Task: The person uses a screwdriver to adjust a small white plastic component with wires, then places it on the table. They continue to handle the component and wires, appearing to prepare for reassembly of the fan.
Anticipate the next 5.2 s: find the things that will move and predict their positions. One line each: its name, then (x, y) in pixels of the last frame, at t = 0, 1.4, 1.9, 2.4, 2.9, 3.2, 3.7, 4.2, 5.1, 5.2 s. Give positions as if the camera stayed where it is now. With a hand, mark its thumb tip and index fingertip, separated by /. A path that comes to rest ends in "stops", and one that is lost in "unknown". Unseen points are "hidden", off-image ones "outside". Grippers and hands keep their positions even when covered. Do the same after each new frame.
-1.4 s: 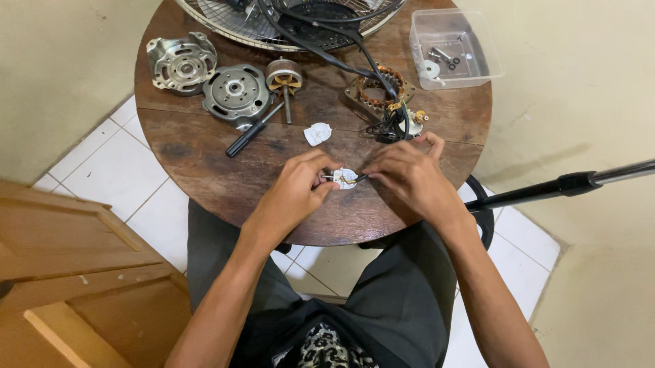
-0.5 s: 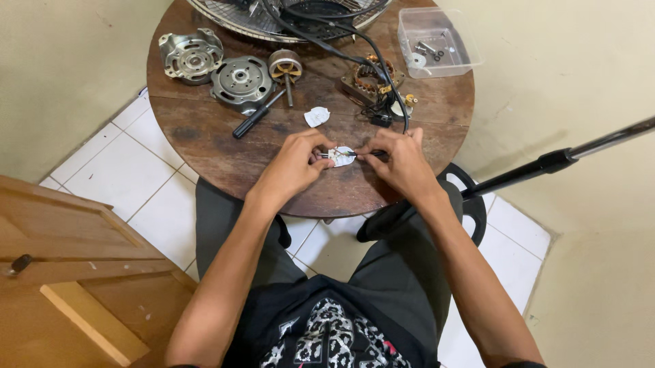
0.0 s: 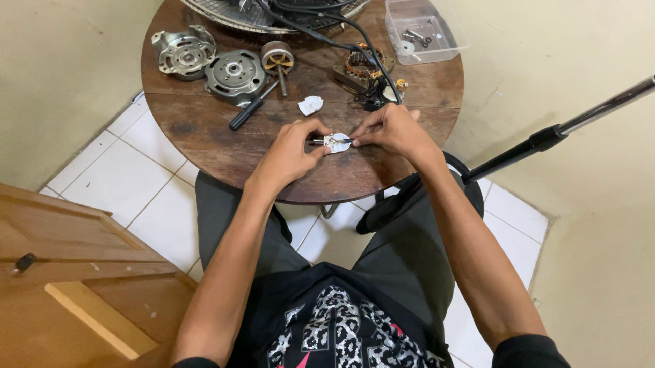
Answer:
white two-pin plug body: (337, 143) (334, 151) (332, 154) (333, 153) (334, 156) stops
white plastic plug cover: (310, 105) (310, 105) (310, 105) (310, 105) (310, 105) (310, 105) (310, 105) (317, 105) (332, 148) (332, 147)
black power cord: (389, 80) (393, 92) (394, 90) (394, 93) (394, 95) stops
left hand: (330, 152)/(327, 133) (326, 154)/(325, 140) (325, 155)/(323, 140) (325, 156)/(329, 139) (325, 155)/(324, 139) (323, 154)/(321, 141) (319, 153)/(321, 138) (316, 110)/(312, 97) (332, 152)/(342, 136) (332, 153)/(339, 136)
right hand: (354, 144)/(353, 135) (343, 147)/(342, 137) (340, 167)/(336, 145) (339, 166)/(337, 145) (335, 170)/(331, 142) (332, 172)/(330, 142) (328, 169)/(332, 143) (331, 168)/(334, 143) (330, 168)/(339, 146) (330, 169)/(340, 146)

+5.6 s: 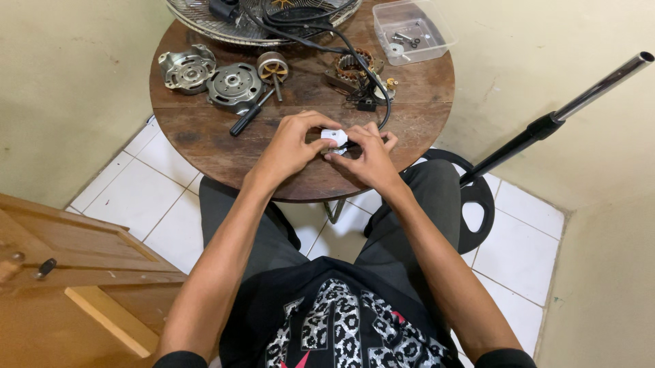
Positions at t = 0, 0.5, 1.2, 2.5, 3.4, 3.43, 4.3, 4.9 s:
left hand: (335, 145)/(339, 124) (339, 154)/(343, 133) (336, 153)/(338, 135) (325, 157)/(322, 138) (326, 159)/(326, 140) (326, 159)/(326, 140) (327, 155)/(306, 128) (328, 154)/(307, 131)
right hand: (326, 161)/(335, 146) (327, 161)/(337, 141) (337, 160)/(337, 125) (341, 153)/(338, 134) (344, 148)/(341, 130) (344, 149)/(341, 131) (339, 165)/(339, 139) (339, 162)/(338, 136)

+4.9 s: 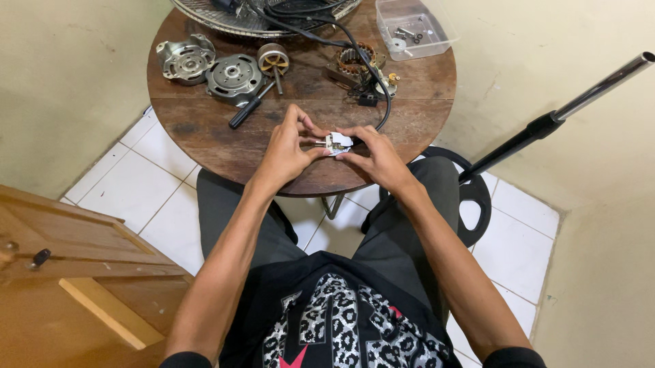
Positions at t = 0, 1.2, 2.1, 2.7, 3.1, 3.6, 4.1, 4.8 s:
white two-pin plug body: (336, 148) (333, 152) (337, 157) (339, 150) (342, 126) (345, 122) (355, 124) (349, 120)
white plastic plug cover: (341, 140) (338, 144) (339, 151) (339, 144) (348, 127) (351, 134) (351, 137) (344, 138)
black power cord: (384, 86) (385, 85) (387, 89) (385, 84) (366, 69) (362, 67) (367, 68) (354, 67)
left hand: (328, 149)/(308, 125) (322, 148)/(322, 120) (324, 149)/(314, 127) (328, 151)/(330, 131) (339, 143)/(342, 105) (342, 139)/(351, 93) (339, 139)/(348, 117) (341, 131)/(345, 104)
right hand: (340, 157)/(339, 130) (342, 156)/(337, 133) (337, 164)/(333, 143) (344, 159)/(337, 132) (354, 141)/(345, 115) (369, 130)/(352, 108) (369, 133)/(356, 109) (358, 138)/(357, 101)

